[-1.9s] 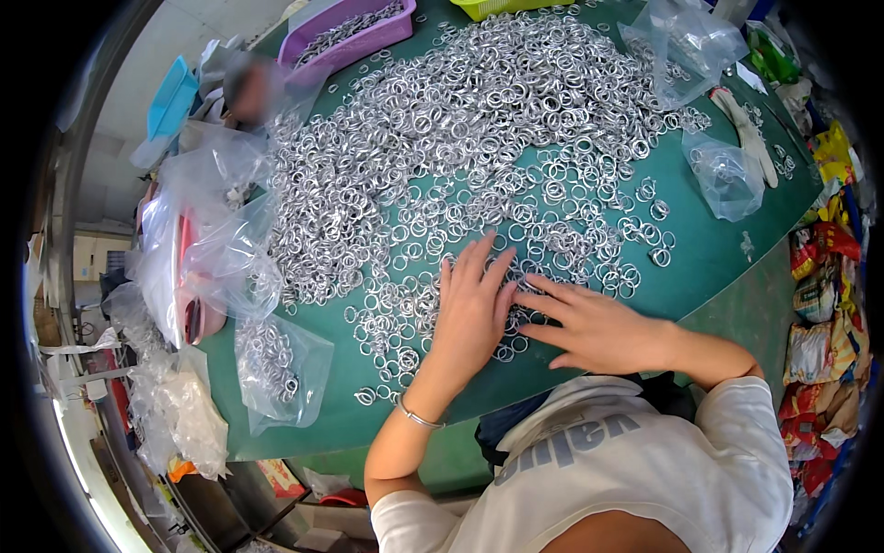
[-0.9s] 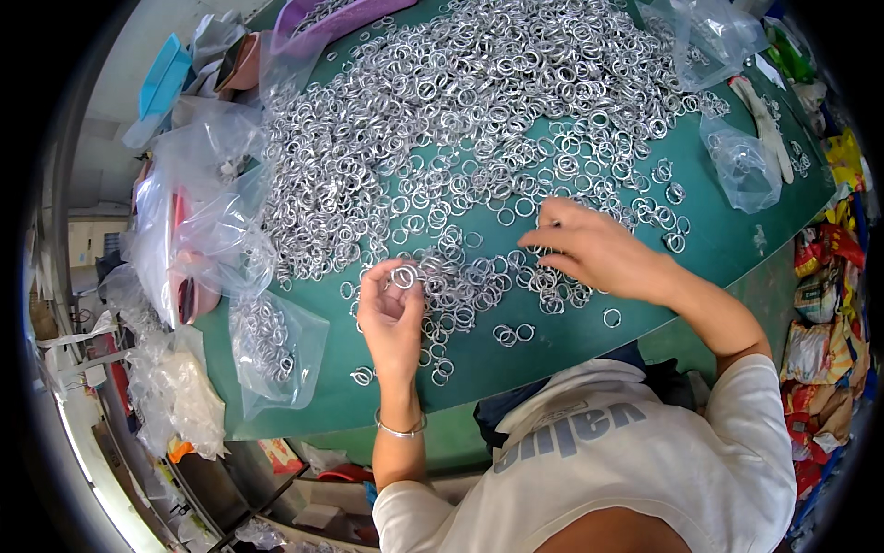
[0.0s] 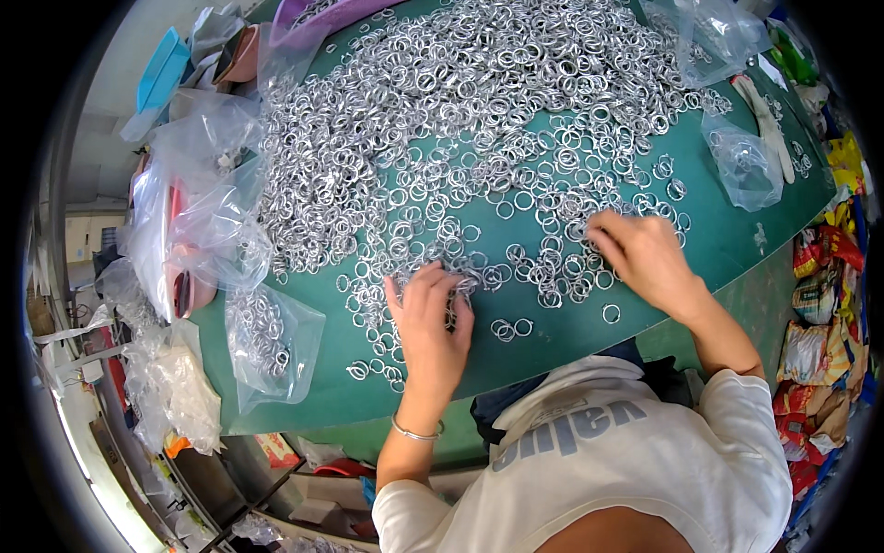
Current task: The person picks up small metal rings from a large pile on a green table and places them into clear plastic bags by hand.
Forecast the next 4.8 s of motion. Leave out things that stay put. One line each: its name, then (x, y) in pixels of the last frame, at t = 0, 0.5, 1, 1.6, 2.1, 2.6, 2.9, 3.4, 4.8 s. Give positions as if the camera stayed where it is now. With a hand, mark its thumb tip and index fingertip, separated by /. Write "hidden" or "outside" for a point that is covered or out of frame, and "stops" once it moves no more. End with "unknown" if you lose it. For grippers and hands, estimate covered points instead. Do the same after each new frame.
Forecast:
left hand: (455, 299)/(457, 279) (440, 303)/(428, 270) (429, 309)/(420, 273) (502, 210)/(521, 165) (461, 273)/(472, 256) (575, 358)/(595, 308) (512, 308)/(533, 279) (558, 264)/(569, 222) (580, 284)/(593, 280)
right hand: (592, 238)/(593, 227) (531, 286)/(523, 263) (624, 212)/(628, 212) (600, 299)/(567, 289) (575, 241)/(583, 233) (624, 229)/(626, 199) (603, 228)/(611, 226) (656, 250)/(656, 240) (723, 186)/(724, 197)

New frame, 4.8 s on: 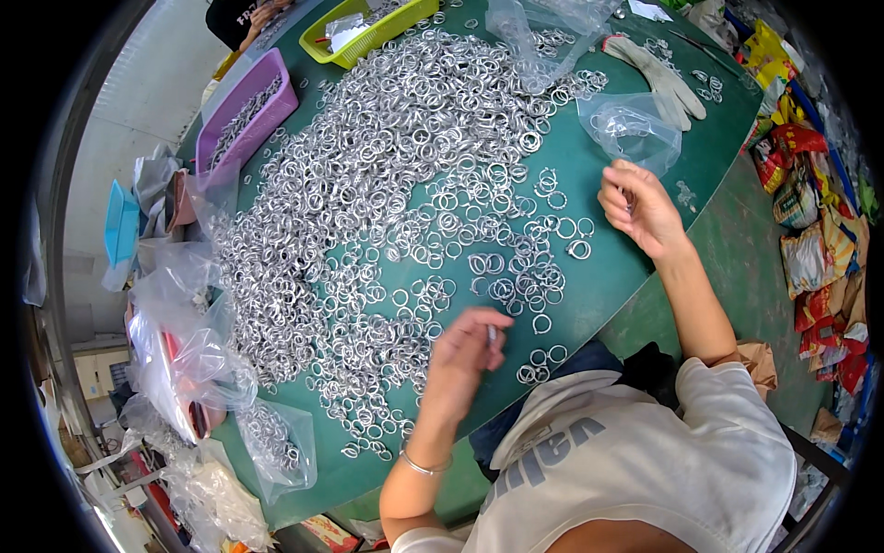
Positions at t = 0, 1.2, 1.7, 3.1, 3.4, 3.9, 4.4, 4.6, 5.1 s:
small bunch of silver rings: (628, 203) (575, 234) (550, 256) hidden hidden hidden (422, 235) (429, 247) (392, 254)
small bunch of silver rings: hidden hidden hidden hidden hidden hidden (372, 308) (372, 307) (364, 384)
left hand: (494, 331)/(506, 323) (496, 336)/(490, 310) (476, 336)/(473, 328) (390, 285)/(388, 236) (397, 336)/(420, 316) (391, 279)/(381, 275) (364, 311)/(374, 306) (370, 312)/(373, 305) (343, 365)/(357, 371)
right hand: (610, 170)/(617, 181) (577, 213)/(555, 208) (529, 271)/(524, 256) (456, 241)/(419, 235) (497, 289)/(483, 296) (430, 256)/(418, 243) (392, 254)/(406, 260) (396, 233)/(401, 248) (369, 279)/(365, 267)

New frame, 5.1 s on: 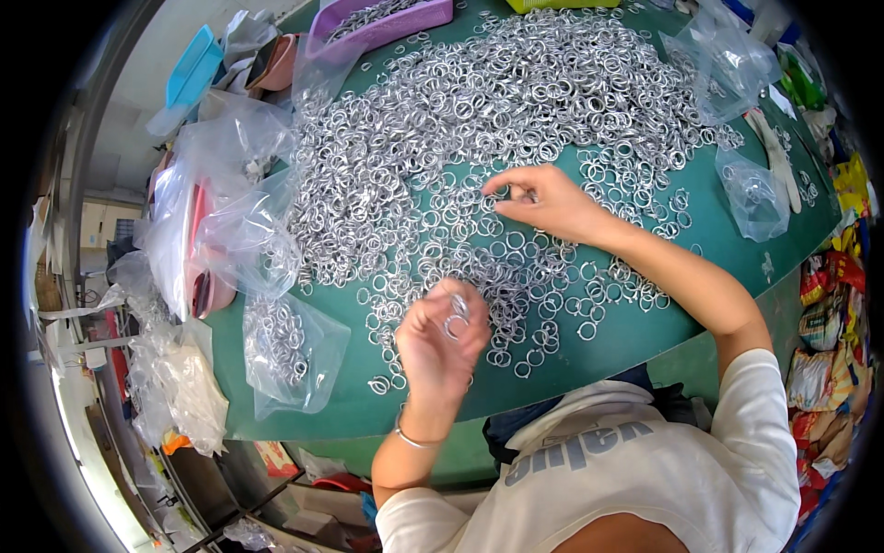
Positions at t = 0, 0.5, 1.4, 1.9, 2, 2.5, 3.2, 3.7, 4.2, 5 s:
small bunch of silver rings: (525, 196) (526, 188) (529, 173) (493, 160) (493, 161) (488, 162) (526, 223) (496, 315) (255, 257) hidden
small bunch of silver rings: (457, 317) (476, 328) (438, 264) (421, 236) (418, 231) (389, 229) (477, 284) (496, 311) (253, 260) hidden
left hand: (440, 287)/(455, 299) (477, 292)/(492, 280) (432, 223)/(418, 213) (431, 231)/(426, 224) (429, 227)/(426, 223) (397, 215)/(394, 224) (462, 249)/(480, 260) (476, 272)/(501, 262) (226, 264)/(235, 247) (442, 83)/(421, 61)
right hand: (493, 210)/(488, 197) (500, 202)/(493, 191) (516, 153)/(508, 158) (465, 172)/(461, 176) (458, 177)/(455, 175) (469, 177)/(473, 178) (519, 171)/(505, 199) (515, 319)/(509, 313) (533, 315)/(526, 316) (503, 53)/(515, 28)

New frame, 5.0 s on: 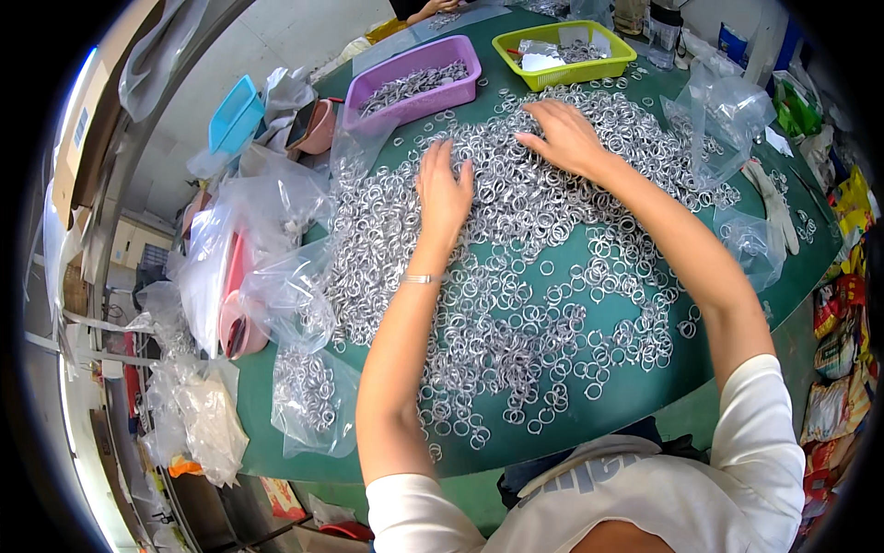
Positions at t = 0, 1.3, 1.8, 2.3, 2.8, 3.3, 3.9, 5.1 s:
left hand: (468, 166)/(449, 143) (506, 219)/(486, 169) (519, 283)/(528, 246) (504, 211)/(488, 178) (525, 258)/(511, 209) (517, 329)/(539, 307) (551, 349)/(563, 318) (517, 313)/(523, 310)
right hand: (520, 137)/(530, 111) (508, 186)/(506, 162) (539, 241)/(530, 225) (528, 206)/(533, 169) (542, 246)/(540, 217) (586, 309)/(579, 300) (586, 347)/(576, 325) (637, 298)/(641, 288)

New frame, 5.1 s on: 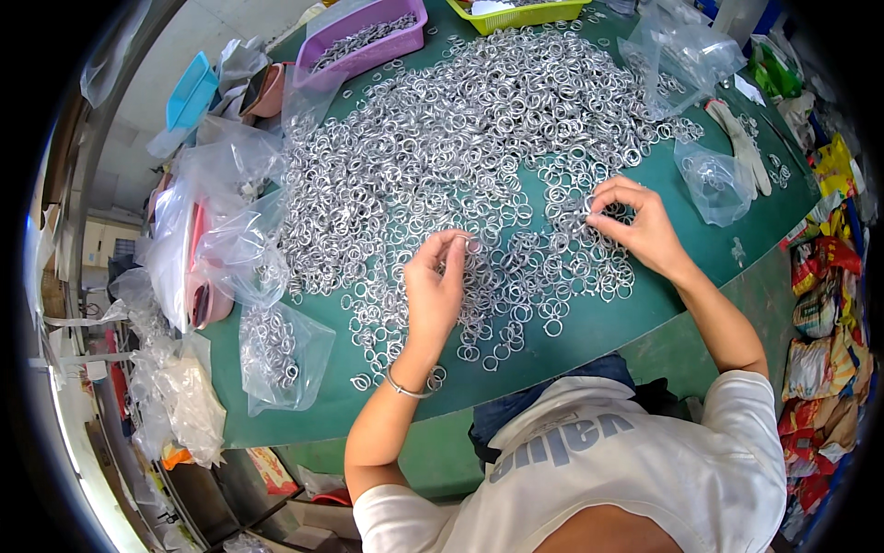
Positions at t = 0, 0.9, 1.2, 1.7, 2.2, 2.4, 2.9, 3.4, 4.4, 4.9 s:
handful of silver rings: (470, 246) (493, 243) (487, 247) hidden hidden hidden (539, 220) (532, 230) (533, 261) (477, 267)
small cluster of silver rings: (591, 207) (615, 207) (625, 202) (596, 210) (589, 178) (572, 186) (613, 208) (593, 219) (585, 207) (577, 196)
left hand: (464, 244)/(471, 242) (490, 252)/(489, 241) (490, 251)/(488, 225) (519, 255)/(515, 235) (530, 253)/(525, 236) (554, 221)/(544, 211) (534, 206)/(544, 208) (547, 218)/(550, 223) (555, 250)/(545, 244) (481, 236)/(498, 242)
right hand: (592, 226)/(596, 215) (621, 202)/(611, 195) (627, 208)/(606, 187) (594, 213)/(594, 212) (571, 181)/(573, 180) (557, 186)/(566, 183) (588, 186)/(590, 193) (569, 221)/(572, 222) (581, 190)/(575, 200) (554, 204)/(551, 200)

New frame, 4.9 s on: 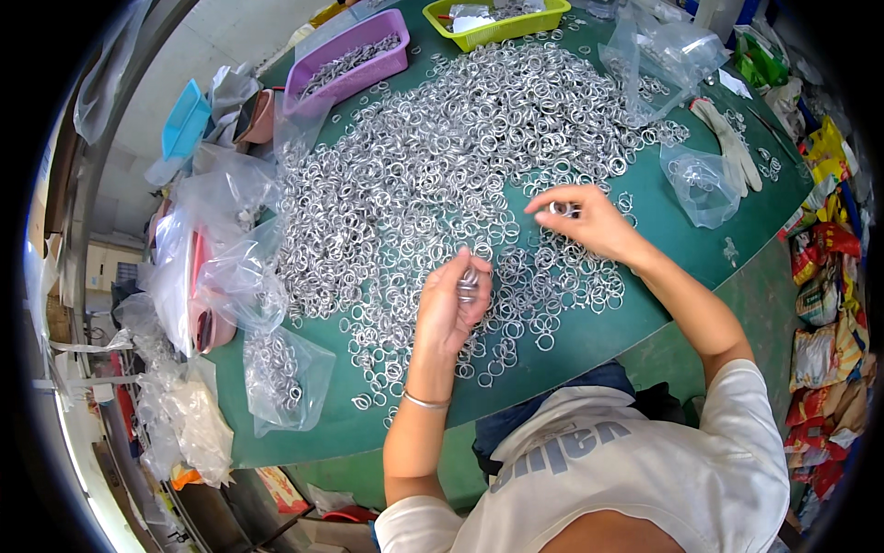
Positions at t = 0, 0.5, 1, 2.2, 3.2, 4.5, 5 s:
handful of silver rings: (468, 286) (477, 332) (505, 364) (496, 371) hidden (449, 297) (427, 291)
small cluster of silver rings: (564, 210) (558, 234) hidden hidden hidden hidden hidden
left hand: (470, 256)/(488, 261) (471, 307)/(483, 296) (503, 330)/(519, 321) (498, 336)/(518, 331) (435, 328)/(418, 316) (424, 269)/(452, 255) (415, 268)/(429, 250)
right hand: (542, 220)/(538, 216) (551, 243)/(549, 234) (551, 253)/(551, 247) (508, 258)/(497, 252) (480, 301)/(463, 299) (423, 229)/(411, 209) (417, 185)/(407, 148)

